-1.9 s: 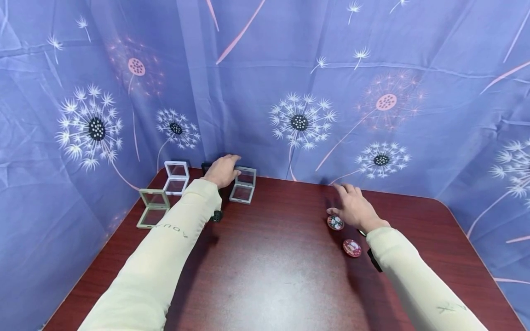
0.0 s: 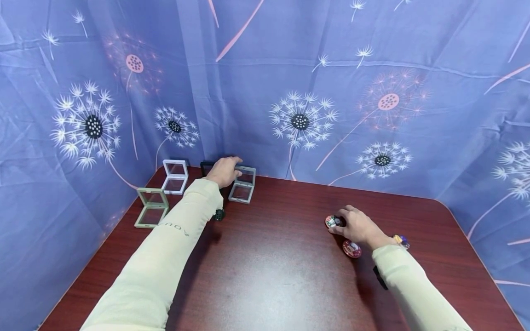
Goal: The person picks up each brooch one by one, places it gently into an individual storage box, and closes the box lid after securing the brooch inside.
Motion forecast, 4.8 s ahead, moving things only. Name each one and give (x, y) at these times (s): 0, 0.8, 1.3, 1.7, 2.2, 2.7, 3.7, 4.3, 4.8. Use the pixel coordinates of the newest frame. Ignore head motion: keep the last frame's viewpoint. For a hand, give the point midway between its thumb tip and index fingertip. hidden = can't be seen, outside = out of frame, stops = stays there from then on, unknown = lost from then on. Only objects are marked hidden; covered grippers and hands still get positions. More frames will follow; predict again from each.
round multicolored brooch with white flowers: (333, 222) (331, 221) (329, 221) (328, 220) (327, 218) (326, 219) (322, 217) (315, 214) (306, 207)
right hand: (336, 223) (336, 221) (334, 221) (333, 220) (332, 219) (330, 219) (326, 218) (318, 215) (309, 209)

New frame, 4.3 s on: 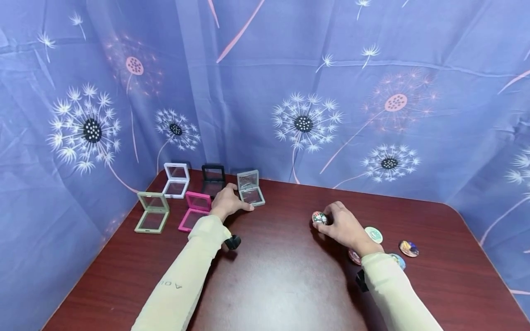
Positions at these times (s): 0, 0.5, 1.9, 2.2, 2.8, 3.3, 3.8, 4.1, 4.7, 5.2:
round multicolored brooch with white flowers: (319, 219) (310, 211) (276, 197) (273, 196) (270, 193) (265, 189) (259, 189) (258, 192) (258, 195) (257, 196)
right hand: (322, 220) (313, 214) (279, 198) (275, 198) (273, 194) (267, 190) (261, 190) (262, 192) (260, 196) (259, 198)

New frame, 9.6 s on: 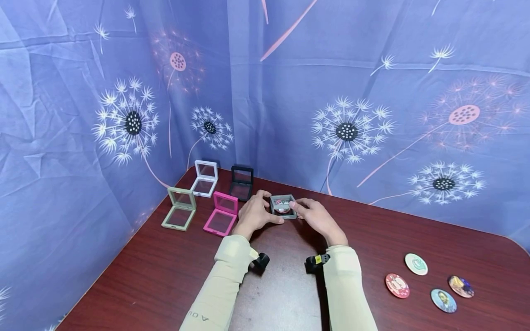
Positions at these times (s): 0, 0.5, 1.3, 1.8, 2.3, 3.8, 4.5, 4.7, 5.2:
gray hinged display box: (283, 207) (283, 207) (283, 206) (283, 207) (283, 207) (284, 209) (292, 212) (297, 212) (307, 212)
round multicolored brooch with white flowers: (282, 208) (283, 207) (283, 206) (283, 207) (283, 207) (284, 209) (292, 212) (297, 212) (306, 212)
right hand: (294, 203) (294, 209) (293, 204) (293, 205) (293, 205) (293, 205) (301, 207) (307, 208) (317, 208)

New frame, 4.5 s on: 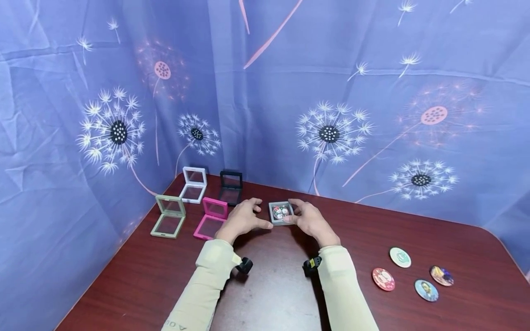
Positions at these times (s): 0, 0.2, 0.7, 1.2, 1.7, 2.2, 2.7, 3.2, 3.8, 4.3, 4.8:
gray hinged display box: (281, 213) (286, 213) (295, 213) (305, 213) (315, 213) (322, 214) (330, 215) (338, 217) (345, 219) (350, 219) (357, 220)
round multicolored brooch with white flowers: (281, 213) (286, 213) (295, 213) (305, 213) (315, 213) (321, 213) (329, 215) (337, 216) (345, 219) (350, 219) (356, 220)
left hand: (270, 212) (270, 213) (268, 210) (268, 205) (262, 198) (248, 190) (233, 187) (220, 187) (215, 198) (211, 204) (211, 208)
right hand: (289, 208) (295, 208) (305, 208) (314, 209) (324, 210) (331, 211) (339, 212) (347, 213) (355, 215) (359, 216) (366, 218)

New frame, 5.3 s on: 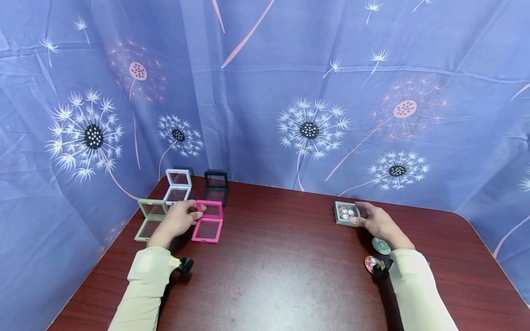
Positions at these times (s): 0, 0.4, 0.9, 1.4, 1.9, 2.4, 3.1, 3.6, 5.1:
gray hinged display box: (347, 214) (354, 215) (363, 215) (372, 217) (379, 218) (386, 219) (393, 220) (397, 221) (404, 220)
round multicolored brooch with white flowers: (346, 213) (353, 215) (362, 215) (372, 217) (379, 218) (385, 219) (393, 220) (396, 220) (402, 218)
pink hinged display box: (209, 221) (214, 222) (221, 222) (230, 222) (239, 224) (250, 226) (261, 228) (270, 232) (294, 237)
left hand: (204, 210) (210, 212) (217, 214) (224, 214) (235, 215) (244, 217) (255, 220) (264, 223) (287, 229)
right hand: (356, 210) (363, 211) (372, 213) (382, 215) (389, 216) (396, 217) (404, 218) (408, 218) (420, 218)

